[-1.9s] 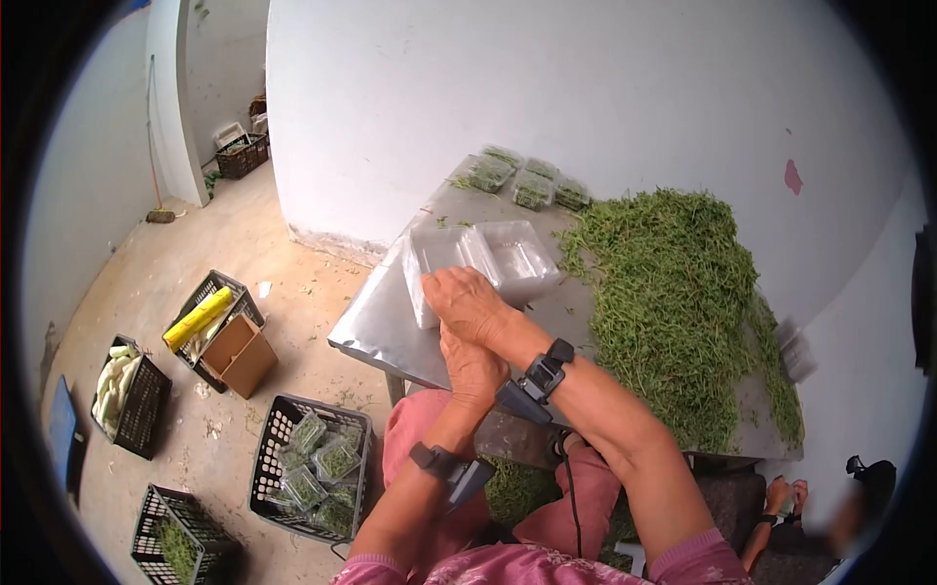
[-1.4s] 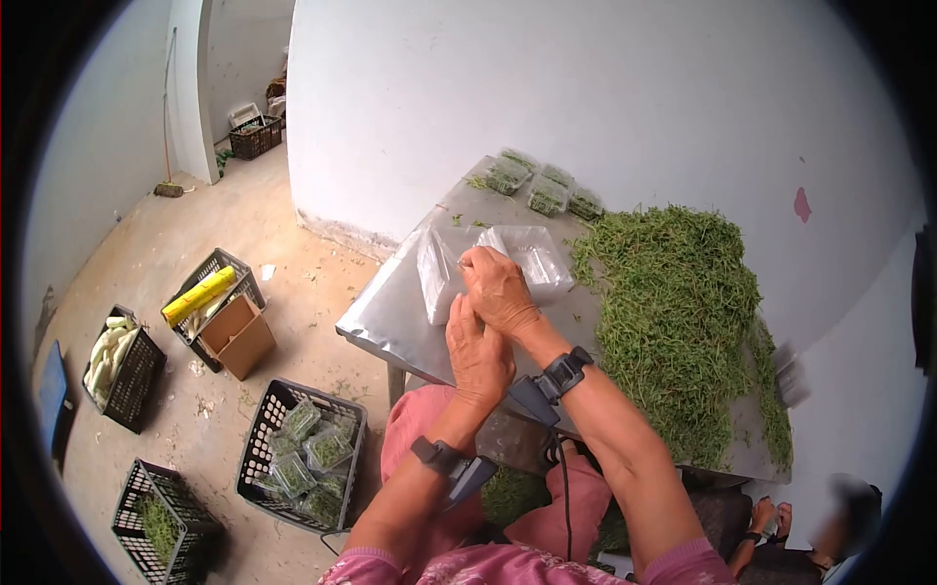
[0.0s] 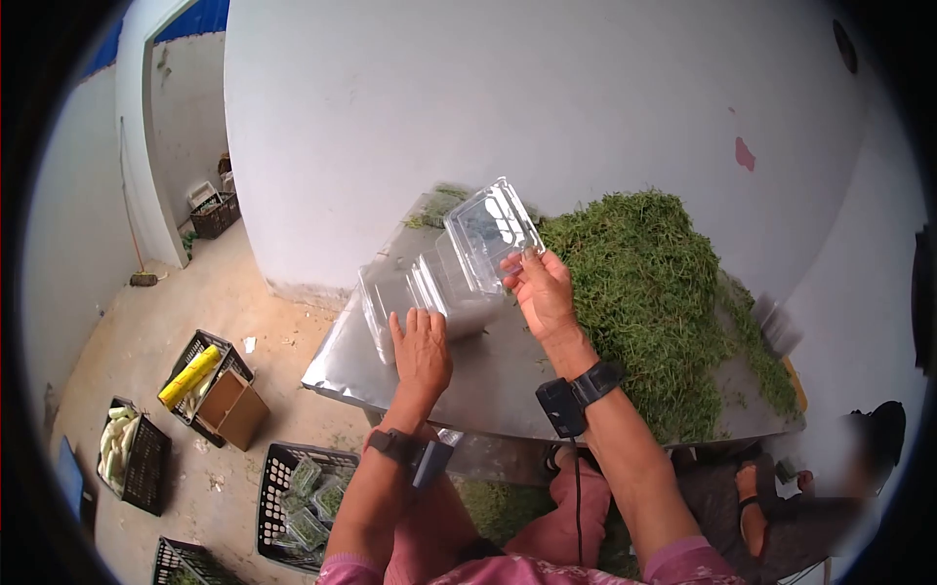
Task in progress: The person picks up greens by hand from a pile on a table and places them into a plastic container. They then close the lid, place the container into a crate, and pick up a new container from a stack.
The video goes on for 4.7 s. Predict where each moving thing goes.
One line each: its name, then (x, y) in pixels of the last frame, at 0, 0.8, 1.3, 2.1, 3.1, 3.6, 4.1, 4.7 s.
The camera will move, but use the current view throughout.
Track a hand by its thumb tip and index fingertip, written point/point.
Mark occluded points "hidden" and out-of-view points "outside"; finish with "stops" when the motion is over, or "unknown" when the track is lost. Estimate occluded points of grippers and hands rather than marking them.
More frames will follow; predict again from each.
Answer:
clear plastic clamshell container: (495, 238) (528, 340) (517, 363) (512, 379) (487, 367) stops
bunch of green sprigs: hidden hidden hidden hidden hidden (590, 358) (592, 355) (513, 391)
left hand: (435, 337)/(436, 308) (449, 338)/(456, 299) (509, 415)/(495, 389) (495, 392)/(468, 374) (490, 385)/(482, 395) stops
right hand: (528, 249)/(521, 254) (536, 377)/(545, 377) (491, 390)/(500, 386) (556, 409)/(558, 398) (599, 362)/(609, 361) (585, 368)/(594, 356) (596, 331)/(598, 326) (534, 384)/(536, 378)

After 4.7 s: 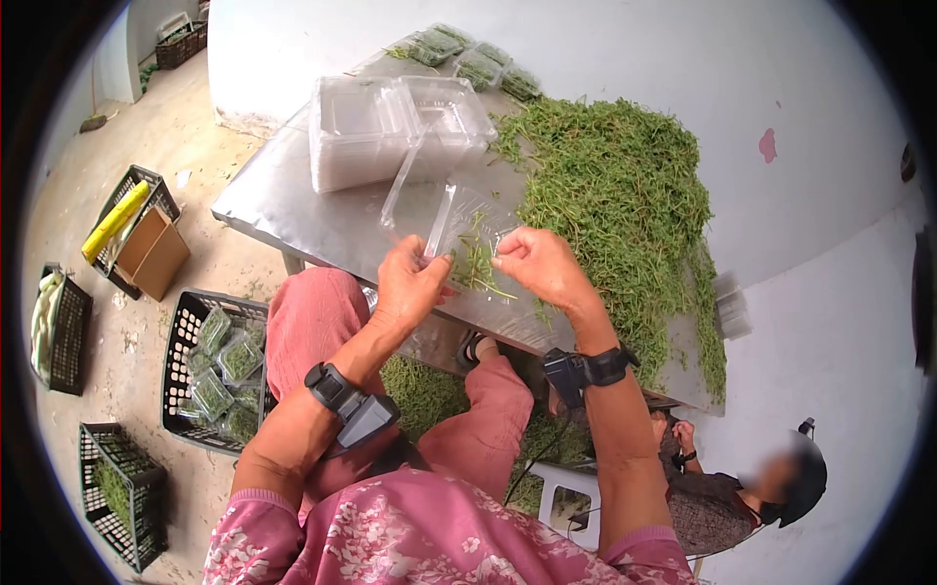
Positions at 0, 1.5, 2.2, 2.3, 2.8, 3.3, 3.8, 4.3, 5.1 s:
right hand: (499, 261)/(502, 256) (511, 221)/(514, 216) (567, 237)/(579, 238) (574, 234)/(587, 237) (581, 236)/(586, 251) (569, 255)/(583, 270) (560, 265)/(536, 230) (594, 229)/(600, 215) (545, 275)/(575, 249)

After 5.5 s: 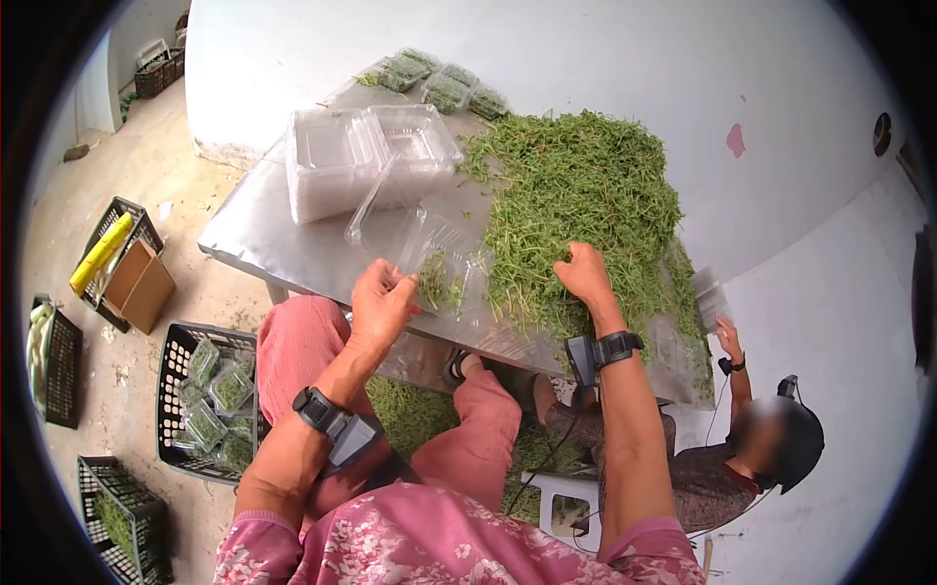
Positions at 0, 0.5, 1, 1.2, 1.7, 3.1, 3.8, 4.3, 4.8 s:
bunch of green sprigs: (562, 265) (580, 257) (562, 236) (475, 262) (447, 263) (446, 269) stops
right hand: (561, 265)/(570, 263) (584, 236)/(590, 241) (573, 204)/(573, 208) (491, 244)/(491, 246) (462, 283)/(456, 273) (471, 289)/(478, 286) (456, 260)/(461, 254) (446, 262)/(444, 256) (540, 272)/(557, 262)

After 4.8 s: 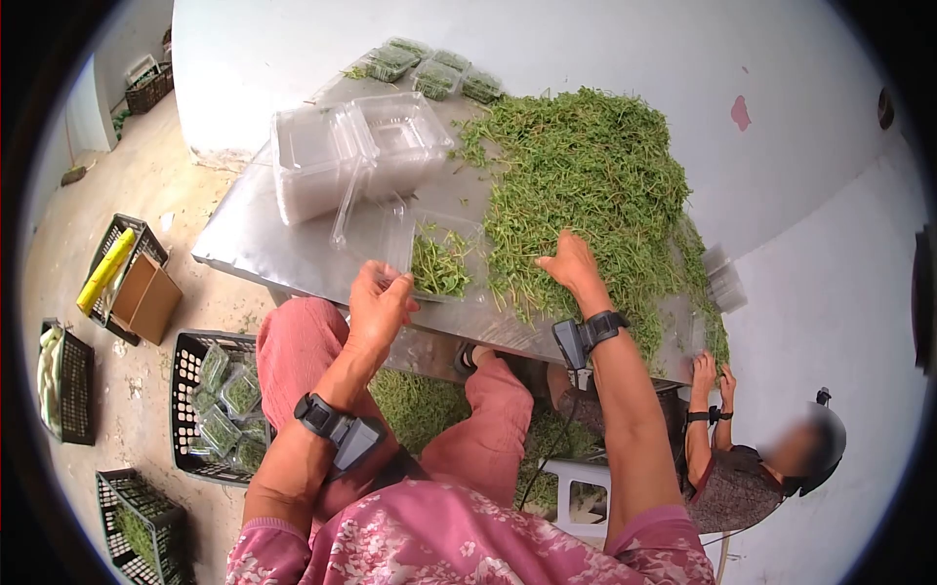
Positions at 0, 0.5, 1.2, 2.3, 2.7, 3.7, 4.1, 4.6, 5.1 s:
bunch of green sprigs: (553, 249) (575, 242) (477, 235) (444, 254) (442, 256) (437, 256) (432, 255) (428, 259) (428, 247)
right hand: (544, 258)/(562, 247) (582, 229)/(585, 227) (493, 212)/(496, 220) (476, 241)/(465, 236) (469, 254)/(461, 240) (449, 266)/(446, 251) (441, 265)/(429, 257) (424, 256)/(427, 247) (426, 280)/(421, 273)

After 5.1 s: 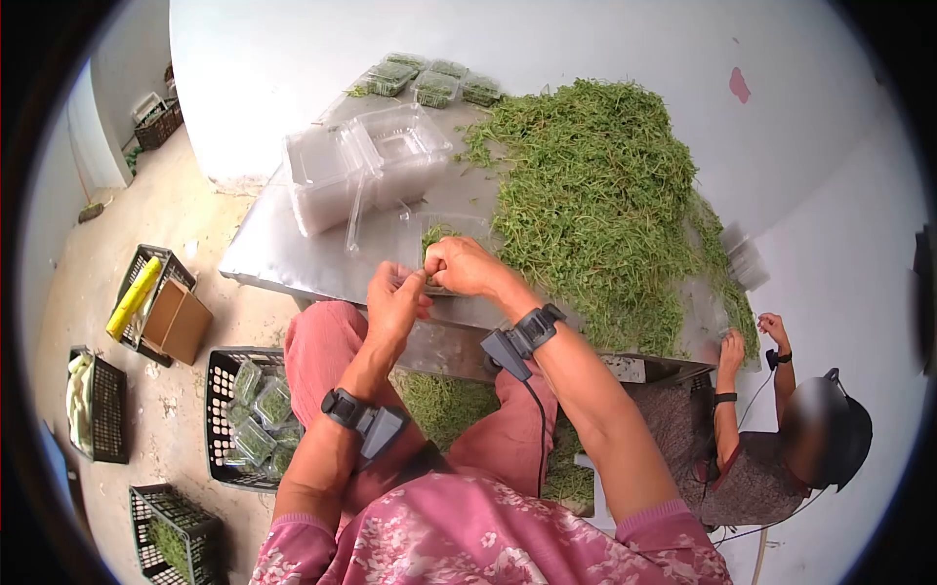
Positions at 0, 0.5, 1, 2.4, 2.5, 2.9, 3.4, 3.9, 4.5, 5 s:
clear plastic clamshell container: (416, 241) (418, 246) (424, 242) (432, 240) stops
bunch of green sprigs: (438, 246) (464, 257) stops
left hand: (421, 271)/(414, 278) (423, 269)/(415, 281) (428, 267)/(419, 279) (440, 272)/(432, 285) stops
right hand: (438, 277)/(433, 271) (520, 246)/(518, 240) (542, 292)/(543, 285) (528, 292)/(529, 283) (527, 291)/(528, 282) (527, 293)/(527, 284) (527, 293)/(527, 282) (524, 294)/(523, 284) (569, 298)/(567, 287) (561, 295)/(552, 281)

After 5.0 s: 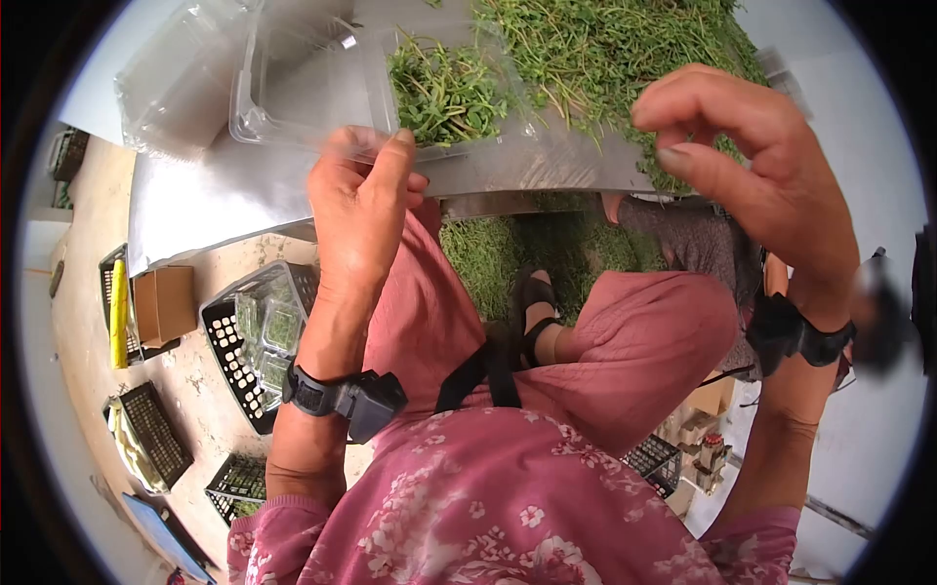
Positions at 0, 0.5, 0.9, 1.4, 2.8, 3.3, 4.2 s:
clear plastic clamshell container: (381, 83) (374, 87) (375, 85) (378, 79) (397, 76) (396, 83) (398, 68)
bunch of green sprigs: hidden hidden (559, 34) (581, 29) (577, 4) (481, 62) (461, 78)
right hand: (674, 158)/(649, 126) (574, 12)/(583, 12) (582, 55)/(574, 36) (592, 30)/(612, 28) outside (532, 58)/(529, 36) (486, 92)/(491, 94)

